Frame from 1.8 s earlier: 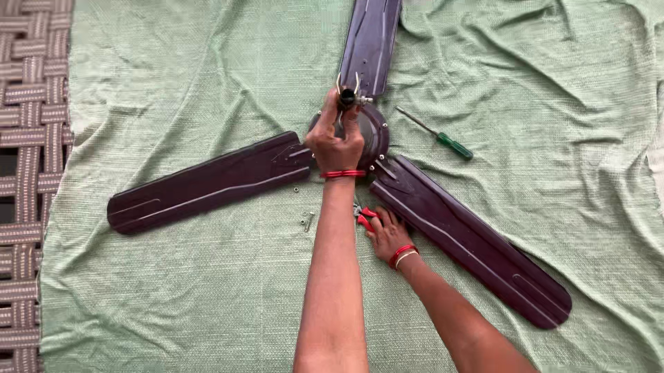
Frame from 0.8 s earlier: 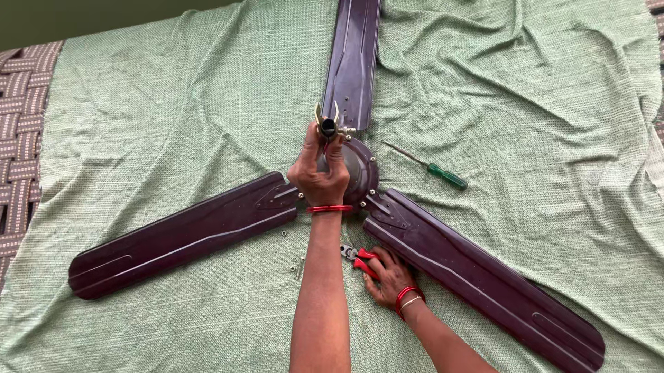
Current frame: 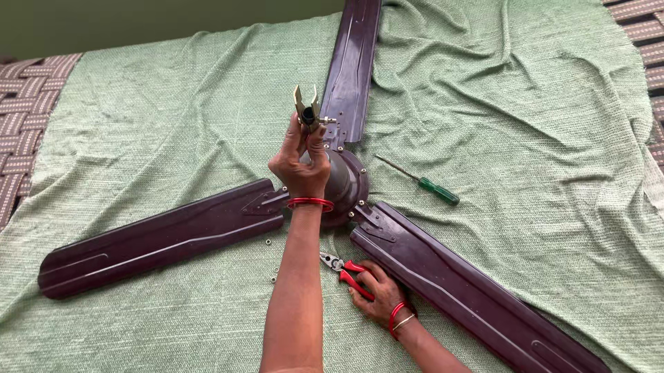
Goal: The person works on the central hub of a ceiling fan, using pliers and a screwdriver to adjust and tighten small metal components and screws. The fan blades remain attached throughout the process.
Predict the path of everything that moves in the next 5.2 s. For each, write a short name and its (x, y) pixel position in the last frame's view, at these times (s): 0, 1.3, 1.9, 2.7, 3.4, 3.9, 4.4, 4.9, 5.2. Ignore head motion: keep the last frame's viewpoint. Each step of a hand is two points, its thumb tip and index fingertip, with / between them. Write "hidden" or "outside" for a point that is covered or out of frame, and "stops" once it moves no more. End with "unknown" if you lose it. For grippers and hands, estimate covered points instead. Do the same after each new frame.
fan downrod with metal shackle: (308, 115) (312, 107) (306, 106) (306, 101) (302, 101) (301, 106) (301, 102) stops
small metal nut: (326, 121) (326, 121) (326, 121) (326, 121) hidden hidden hidden (315, 101) (315, 102)
left hand: (319, 126)/(299, 109) (322, 120)/(300, 100) (316, 119)/(296, 102) (314, 111)/(294, 98) (312, 115)/(294, 99) (317, 111)/(289, 91) (311, 109)/(293, 87) (306, 110)/(289, 91) (308, 111)/(290, 92)
right hand: (352, 290)/(359, 280) (366, 271)/(372, 261) (361, 270)/(367, 260) (367, 275)/(364, 254) (305, 95)/(290, 59) (303, 96)/(281, 78) (304, 99)/(285, 74) (326, 113)/(313, 98) (323, 108)/(316, 100)

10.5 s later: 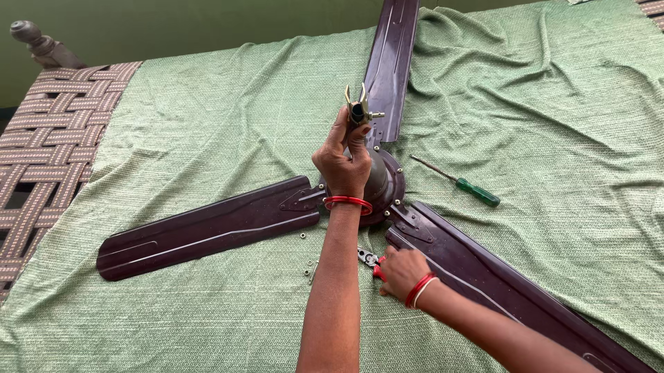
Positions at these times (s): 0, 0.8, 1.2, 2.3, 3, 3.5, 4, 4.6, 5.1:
red-handled pliers: (379, 267) (445, 211) (456, 143) (446, 116) (447, 120) (437, 118) (428, 116) stops
right hand: (380, 298)/(398, 277) (455, 216)/(439, 212) (462, 174)/(465, 164) (464, 150)/(463, 130) (468, 156)/(459, 129) (459, 156)/(453, 125) (450, 163)/(457, 125) (442, 158)/(444, 90) (443, 143)/(439, 104)

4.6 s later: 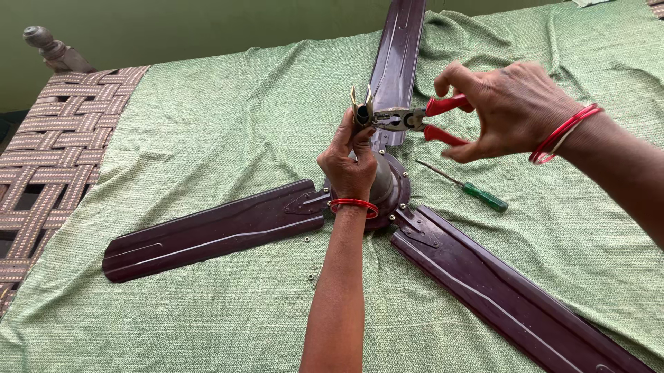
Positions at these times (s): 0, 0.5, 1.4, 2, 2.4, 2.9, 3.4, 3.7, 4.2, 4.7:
red-handled pliers: (432, 120) (433, 116) (434, 115) (436, 121) (436, 124) (437, 110) stops
right hand: (447, 161)/(448, 93) (447, 146)/(443, 106) (440, 127)/(434, 112) (445, 104)/(441, 129) (453, 101)/(434, 142) (460, 139)/(457, 123) (456, 135)/(451, 118) (456, 135)/(451, 117) (454, 134)/(447, 113) (451, 135)/(450, 116)

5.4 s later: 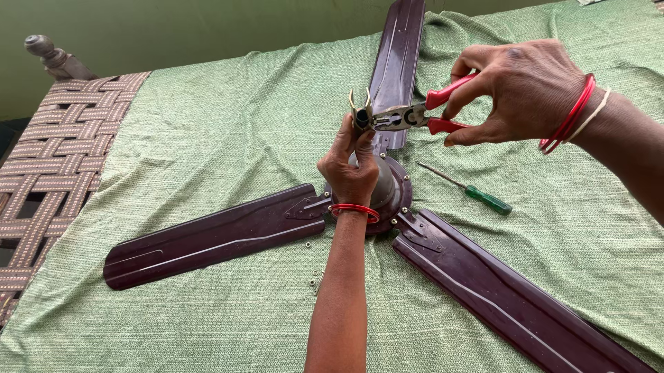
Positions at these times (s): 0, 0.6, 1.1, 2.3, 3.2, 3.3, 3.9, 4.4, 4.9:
red-handled pliers: (435, 113) (434, 112) (434, 113) (433, 128) (445, 110) (461, 97) (449, 193) (446, 202) (446, 202)
right hand: (452, 149)/(451, 116) (453, 143)/(458, 93) (453, 123)/(437, 102) (439, 102)/(428, 146) (463, 120)/(444, 99) (472, 117)/(456, 90) (448, 204)/(454, 187) (422, 158)/(421, 156) (380, 126)/(377, 114)

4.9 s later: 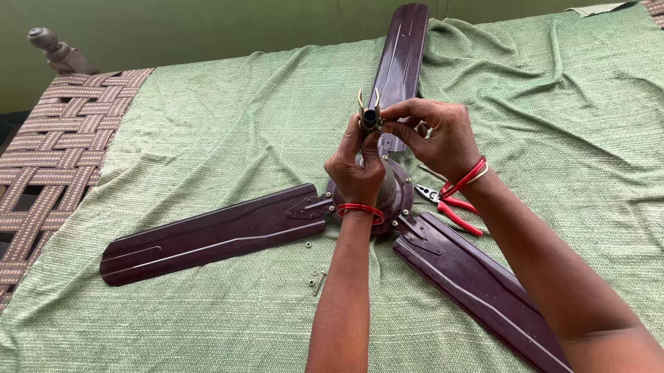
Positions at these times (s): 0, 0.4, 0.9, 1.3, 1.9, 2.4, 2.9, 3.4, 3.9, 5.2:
right hand: (385, 128)/(383, 115) (383, 123)/(389, 115) (381, 118)/(389, 118) (387, 127)/(386, 116) (379, 123)/(380, 115) (385, 126)/(385, 125) (423, 150)/(418, 143) (387, 125)/(388, 119) (387, 123)/(386, 114) (377, 117)/(380, 114)

